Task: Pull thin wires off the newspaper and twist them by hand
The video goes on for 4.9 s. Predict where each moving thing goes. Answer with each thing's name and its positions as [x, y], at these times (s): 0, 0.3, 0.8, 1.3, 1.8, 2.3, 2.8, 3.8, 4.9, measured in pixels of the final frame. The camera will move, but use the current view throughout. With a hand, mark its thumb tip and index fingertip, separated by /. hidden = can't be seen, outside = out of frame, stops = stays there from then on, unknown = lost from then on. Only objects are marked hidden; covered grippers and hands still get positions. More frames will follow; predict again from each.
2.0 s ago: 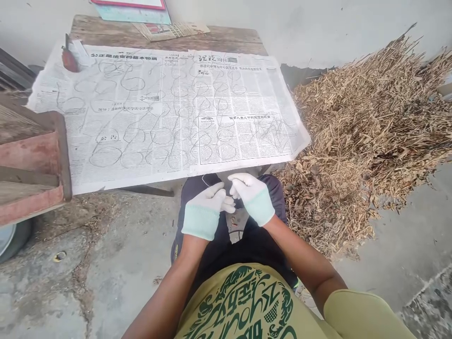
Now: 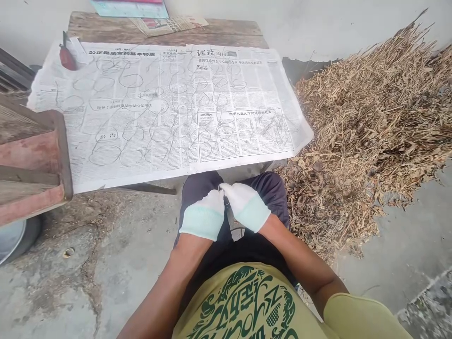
thin metal wire: [222, 190] [222, 194] [229, 202] [228, 202] [229, 207] [225, 196] [224, 190] [234, 203] [223, 195]
left hand: [220, 193]/[219, 202] [220, 194]/[222, 204] [224, 200]/[225, 216] [222, 203]/[223, 219] [226, 206]/[224, 228] [222, 202]/[225, 217] [223, 197]/[223, 194] [227, 201]/[233, 207] [222, 199]/[227, 201]
right hand: [228, 196]/[219, 190] [226, 189]/[217, 187] [230, 183]/[221, 195] [232, 181]/[220, 190] [234, 179]/[226, 197] [240, 183]/[229, 189] [232, 195]/[235, 210] [229, 188]/[225, 190] [232, 202]/[231, 212]

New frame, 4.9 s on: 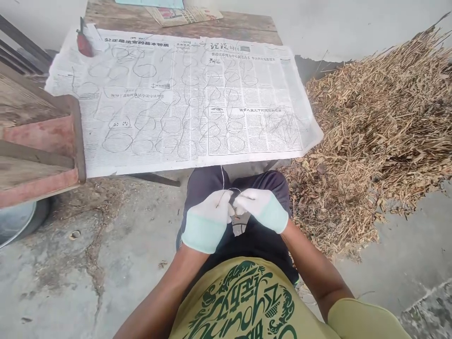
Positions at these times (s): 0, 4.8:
left hand: [228, 193]/[232, 196] [216, 193]/[219, 191]

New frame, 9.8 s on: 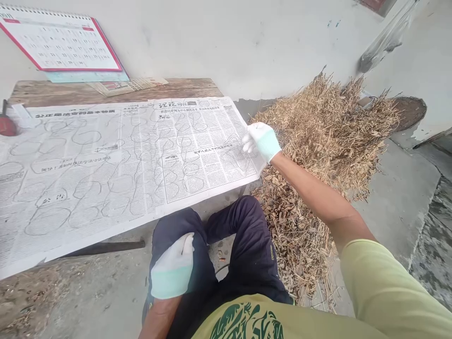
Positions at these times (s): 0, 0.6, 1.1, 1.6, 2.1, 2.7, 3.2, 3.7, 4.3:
thin metal wire: [239, 143] [199, 219] [199, 227] [188, 237] [192, 230] [188, 227] [186, 219] [196, 220] [202, 219]
left hand: [188, 239]/[191, 236] [191, 214]/[203, 220] [184, 221]/[192, 235] [177, 227]/[179, 250] [192, 226]/[199, 233] [181, 226]/[192, 230] [200, 228]/[206, 226] [200, 229]/[202, 221] [202, 228]/[201, 218]
right hand: [243, 123]/[247, 131] [216, 229]/[222, 228] [207, 212]/[203, 214] [211, 219]/[209, 223] [207, 215]/[202, 218] [214, 217]/[204, 215] [213, 216]/[201, 215] [213, 219]/[204, 219] [209, 223]/[202, 231]

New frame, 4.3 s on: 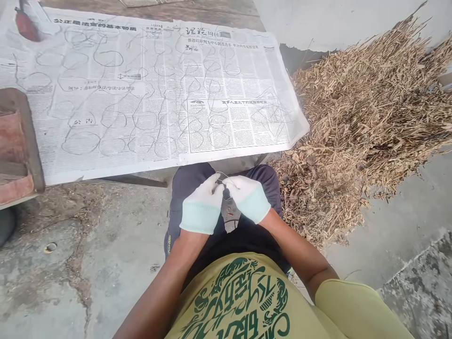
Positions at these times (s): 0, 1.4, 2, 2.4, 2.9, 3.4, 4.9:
thin metal wire: [221, 177] [228, 196] [232, 203] [234, 204] [222, 188] [223, 185] [230, 205]
left hand: [221, 186]/[220, 175] [222, 191]/[216, 203] [228, 204]/[218, 215] [232, 204]/[218, 217] [223, 193]/[223, 208] [219, 191]/[227, 195] [220, 204]/[226, 207]
right hand: [228, 182]/[221, 188] [234, 183]/[223, 184] [234, 184]/[224, 190] [236, 180]/[231, 192] [228, 188]/[231, 201] [231, 182]/[244, 197] [229, 177]/[225, 180]

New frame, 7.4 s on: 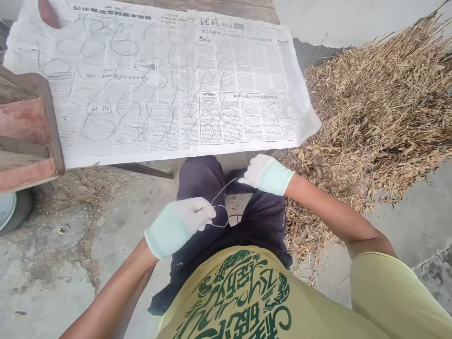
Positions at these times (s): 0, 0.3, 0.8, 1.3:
thin metal wire: [219, 204] [218, 188] [224, 183] [226, 182]
left hand: [210, 209]/[209, 221] [213, 193]/[218, 198] [225, 192]/[224, 203] [226, 188]/[231, 194]
right hand: [238, 181]/[253, 181] [234, 190]/[239, 202] [236, 186]/[237, 201] [238, 185]/[241, 201]

